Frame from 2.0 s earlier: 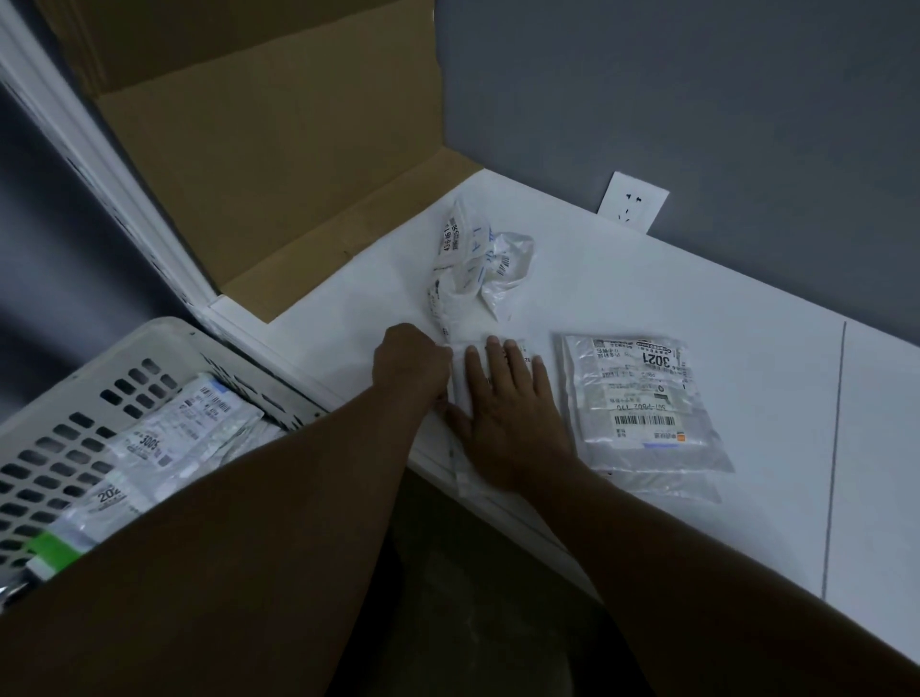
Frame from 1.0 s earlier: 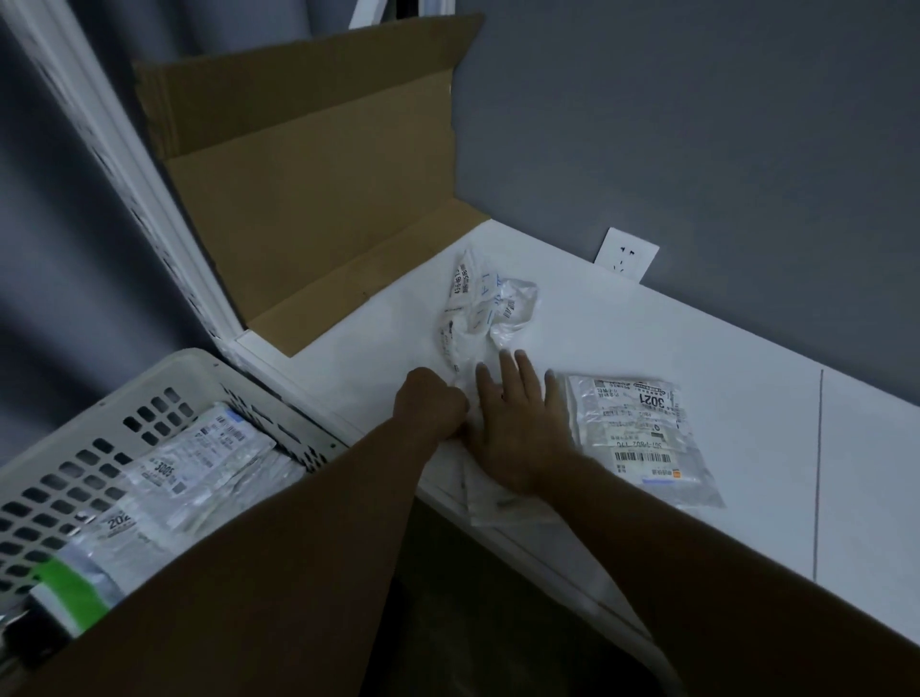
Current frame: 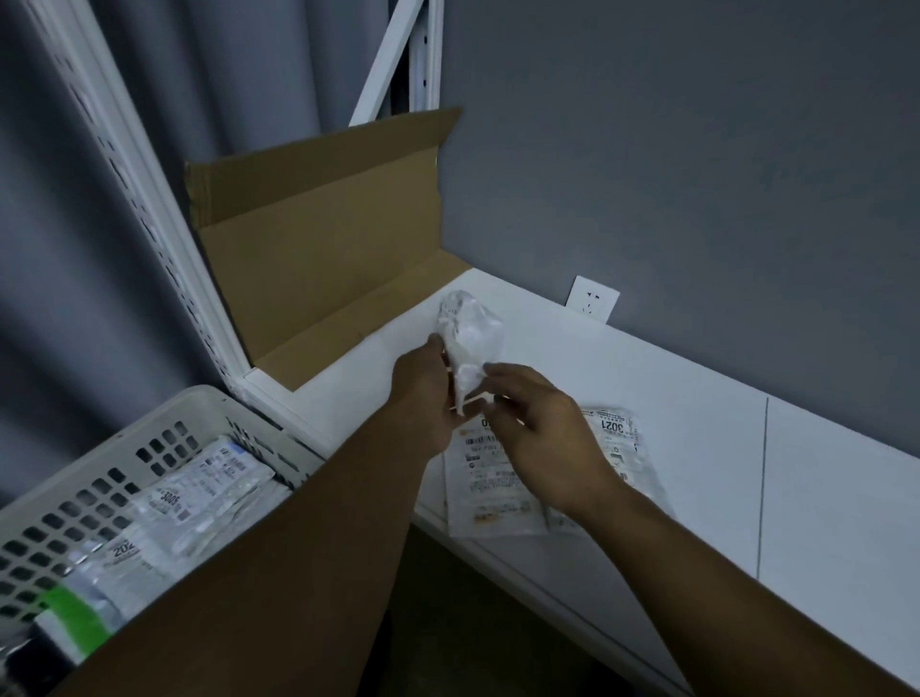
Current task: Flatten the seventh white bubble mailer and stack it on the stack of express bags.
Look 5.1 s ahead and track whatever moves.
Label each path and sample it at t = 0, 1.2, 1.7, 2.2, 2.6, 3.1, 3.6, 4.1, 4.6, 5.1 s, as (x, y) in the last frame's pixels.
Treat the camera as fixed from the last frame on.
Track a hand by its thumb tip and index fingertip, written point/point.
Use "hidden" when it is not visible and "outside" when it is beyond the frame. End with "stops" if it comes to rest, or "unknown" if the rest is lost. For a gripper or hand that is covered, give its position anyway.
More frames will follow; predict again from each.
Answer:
white bubble mailer with red logo: (469, 342) (516, 350) (541, 377) (549, 393) (553, 399) (571, 406) (624, 439) (609, 448) (609, 452) (599, 456)
right hand: (495, 402)/(477, 385) (542, 379)/(539, 386) (540, 371)/(547, 390) (548, 355)/(563, 396) (575, 333)/(558, 365) (597, 354)/(596, 395) (640, 398)/(646, 421) (595, 411)/(609, 401) (557, 447)/(562, 409) (550, 470)/(561, 421)

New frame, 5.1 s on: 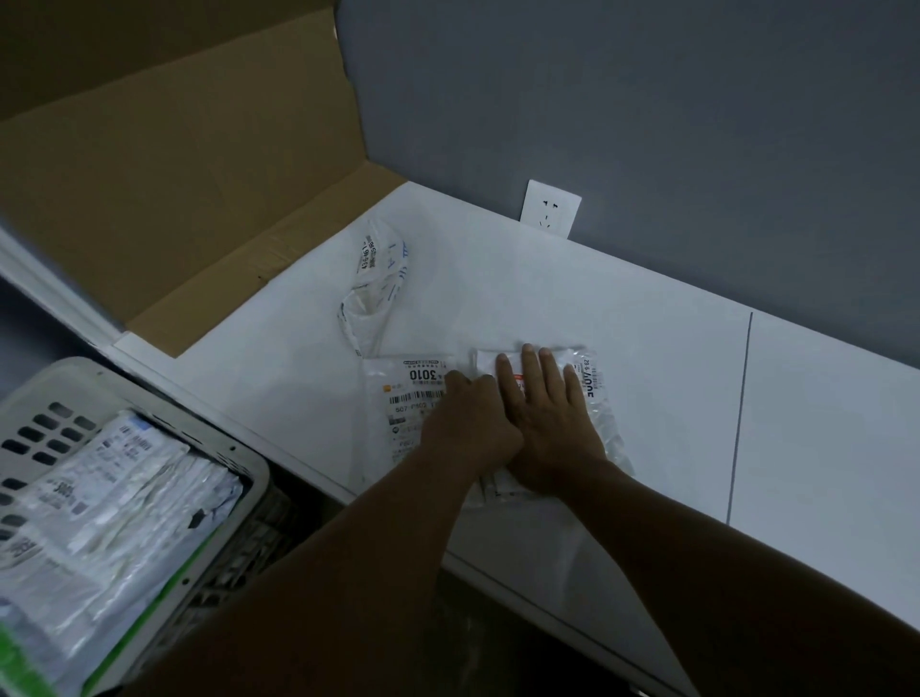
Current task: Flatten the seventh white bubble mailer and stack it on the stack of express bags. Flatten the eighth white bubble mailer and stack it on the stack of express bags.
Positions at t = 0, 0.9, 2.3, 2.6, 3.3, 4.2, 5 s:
white bubble mailer with red logo: (529, 417) (522, 435) stops
long white bubble mailer labeled 4613: (374, 287) (374, 287) (321, 264) (361, 276) (401, 285) (441, 369) (368, 295)
left hand: (504, 421)/(492, 395) (481, 375)/(459, 342) (259, 247)/(318, 258) (305, 292)/(330, 295) (310, 252)/(336, 279) (408, 265)/(400, 275) (271, 277)/(269, 261)
right hand: (490, 423)/(507, 362) (468, 370)/(490, 316) (334, 336)/(342, 342) (346, 357)/(354, 364) (406, 279)/(420, 320) (427, 287)/(426, 310) (458, 307)/(469, 322)

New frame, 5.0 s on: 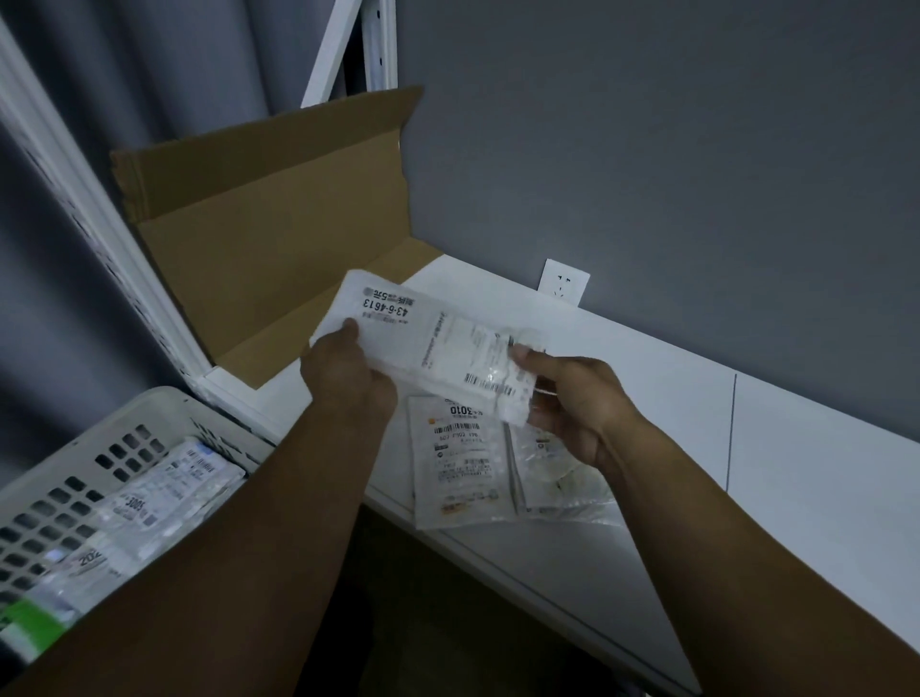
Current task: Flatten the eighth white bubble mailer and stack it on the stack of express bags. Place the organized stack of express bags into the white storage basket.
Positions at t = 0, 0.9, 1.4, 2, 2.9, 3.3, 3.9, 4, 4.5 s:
long white bubble mailer labeled 4613: (431, 345) (459, 440) (449, 454) (449, 465) (444, 455) (455, 401) (526, 387) (519, 392) (527, 299)
white bubble mailer labeled 3010: (461, 460) hidden hidden hidden hidden hidden (433, 393) (445, 393) (503, 393)
small white bubble mailer labeled 3548: hidden hidden hidden hidden hidden (392, 391) (376, 340) (386, 338) (383, 355)
left hand: (366, 328)/(359, 316) (431, 422)/(436, 416) (408, 437)/(418, 435) (420, 434)/(413, 441) (422, 418)/(420, 417) (432, 374)/(437, 367) (414, 356)/(416, 356) (430, 360)/(426, 357) (365, 325)/(359, 331)
right hand: (509, 355)/(513, 368) (453, 377)/(475, 346) (419, 438)/(435, 398) (416, 452)/(433, 412) (419, 441)/(435, 411) (447, 387)/(482, 380) (521, 362)/(524, 365) (494, 346)/(493, 363) (517, 378)/(527, 366)

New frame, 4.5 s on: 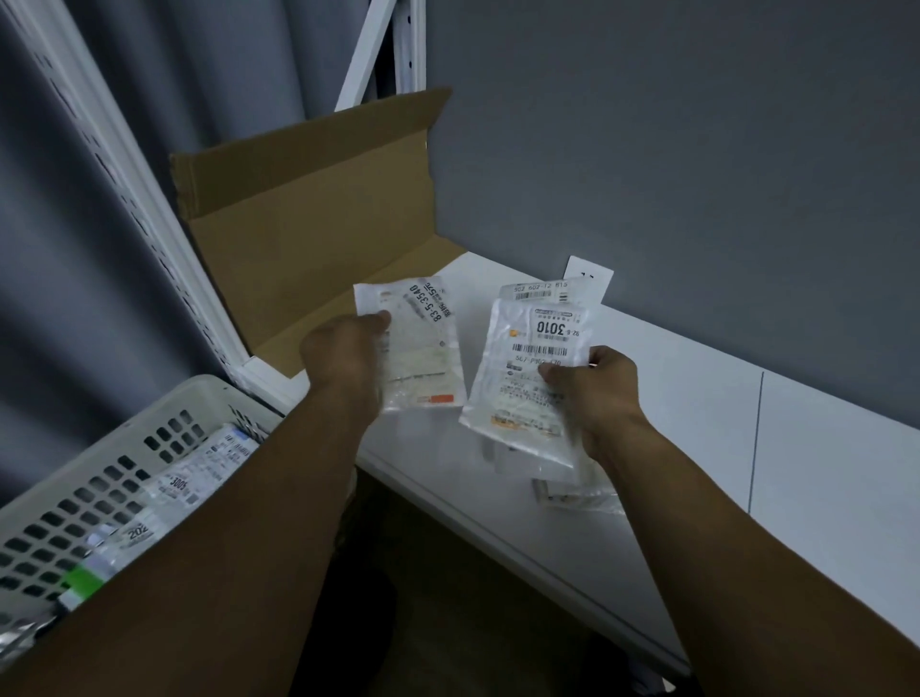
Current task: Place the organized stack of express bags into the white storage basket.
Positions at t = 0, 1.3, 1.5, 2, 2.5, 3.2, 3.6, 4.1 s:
long white bubble mailer labeled 4613: (552, 293) (475, 504) (490, 513) (470, 522) (469, 521) (468, 505) (414, 521) (330, 515)
white bubble mailer labeled 3010: (529, 379) (499, 326) (498, 327) (492, 484) (483, 483) (469, 461) (421, 477) (356, 473)
small white bubble mailer labeled 3548: (413, 345) (472, 399) (480, 401) (483, 402) (480, 402) (460, 385) (457, 428) (395, 442)
left hand: (396, 316)/(390, 322) (457, 356)/(455, 315) (461, 358)/(452, 301) (464, 358)/(451, 326) (472, 371)/(472, 356) (452, 360)/(449, 349) (465, 378)/(462, 361) (400, 414)/(395, 403)
right hand: (541, 369)/(551, 357) (522, 351)/(521, 377) (526, 354)/(518, 378) (536, 336)/(508, 375) (504, 345)/(513, 361) (504, 358)/(490, 376) (469, 328)/(484, 329) (401, 320)/(423, 353)

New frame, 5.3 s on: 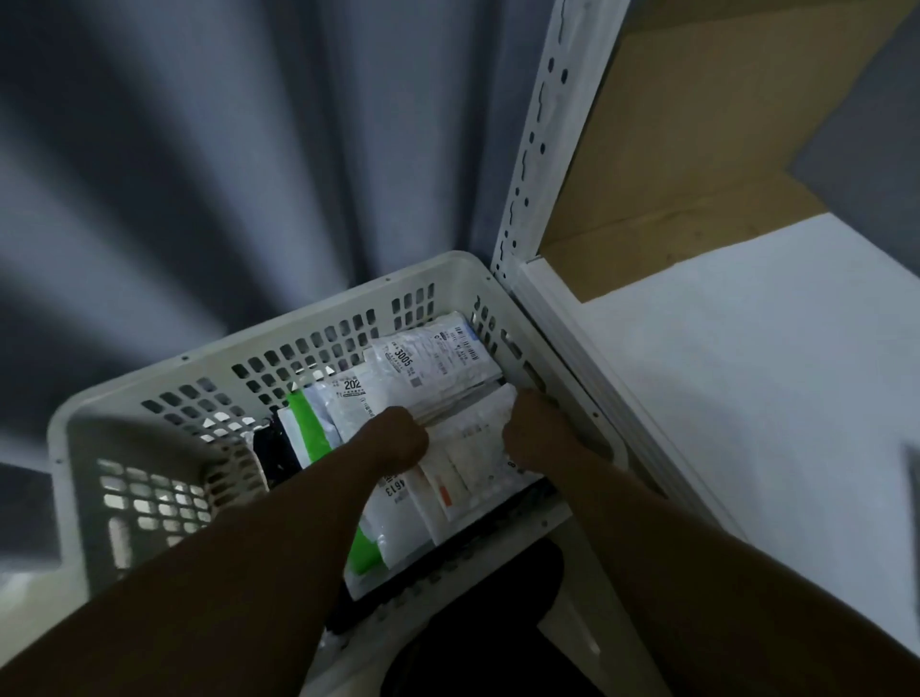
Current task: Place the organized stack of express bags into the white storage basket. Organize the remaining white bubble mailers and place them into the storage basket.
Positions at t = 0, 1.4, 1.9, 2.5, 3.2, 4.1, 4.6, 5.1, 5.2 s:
long white bubble mailer labeled 4613: (400, 514) hidden hidden hidden (397, 488) stops
small white bubble mailer labeled 3548: (471, 453) (468, 448) (471, 449) (489, 444) stops
left hand: (414, 434)/(410, 436) (453, 481)/(449, 448) (451, 481)/(446, 441) (558, 410)/(549, 369) outside outside outside/(915, 473) outside outside
right hand: (518, 421)/(520, 412) (481, 469)/(479, 432) (469, 472)/(476, 428) (568, 416)/(573, 389) outside outside outside outside outside

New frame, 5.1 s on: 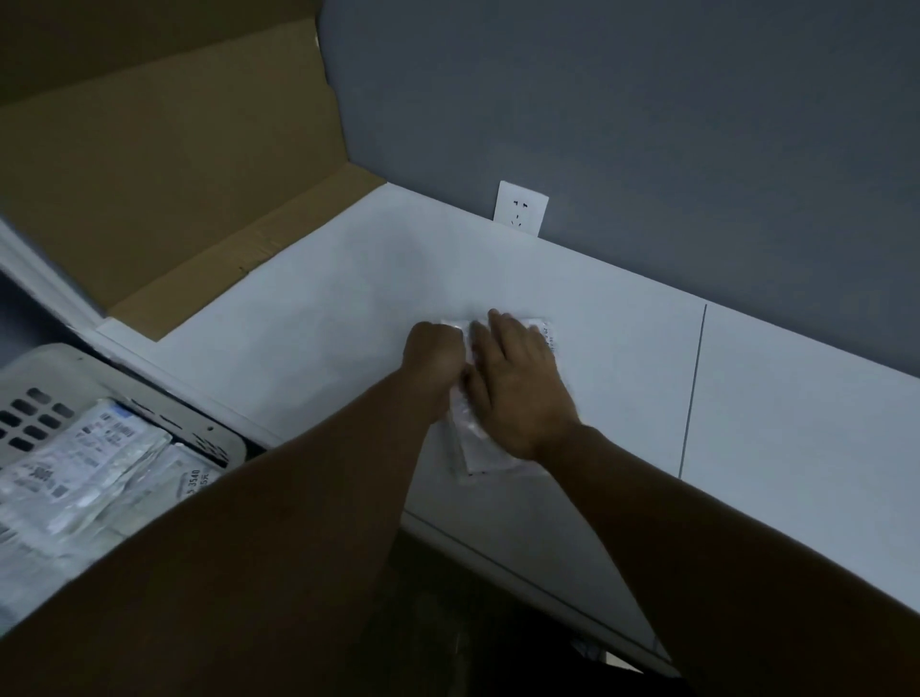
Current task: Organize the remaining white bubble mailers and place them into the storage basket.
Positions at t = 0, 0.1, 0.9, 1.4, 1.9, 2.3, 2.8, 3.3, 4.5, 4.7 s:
white bubble mailer with red logo: (493, 398) (486, 393) (486, 408) (397, 387) (110, 355) outside outside outside (66, 463) (53, 461)
stack of flat white mailers labeled 3021: hidden hidden (546, 537) (467, 522) (197, 464) (112, 453) (59, 434) (56, 463) (119, 466) (106, 466)
left hand: (452, 332)/(455, 338) (444, 331)/(459, 336) (380, 308)/(385, 308) (250, 242)/(241, 253) (7, 288)/(77, 351) outside outside outside (15, 483)/outside outside
right hand: (463, 364)/(479, 316) (483, 315)/(528, 270) (489, 296)/(508, 302) (372, 358)/(417, 299) (57, 333)/(168, 291) outside/(102, 253) outside outside/(32, 414) (116, 425)/(168, 426) (107, 447)/(129, 429)

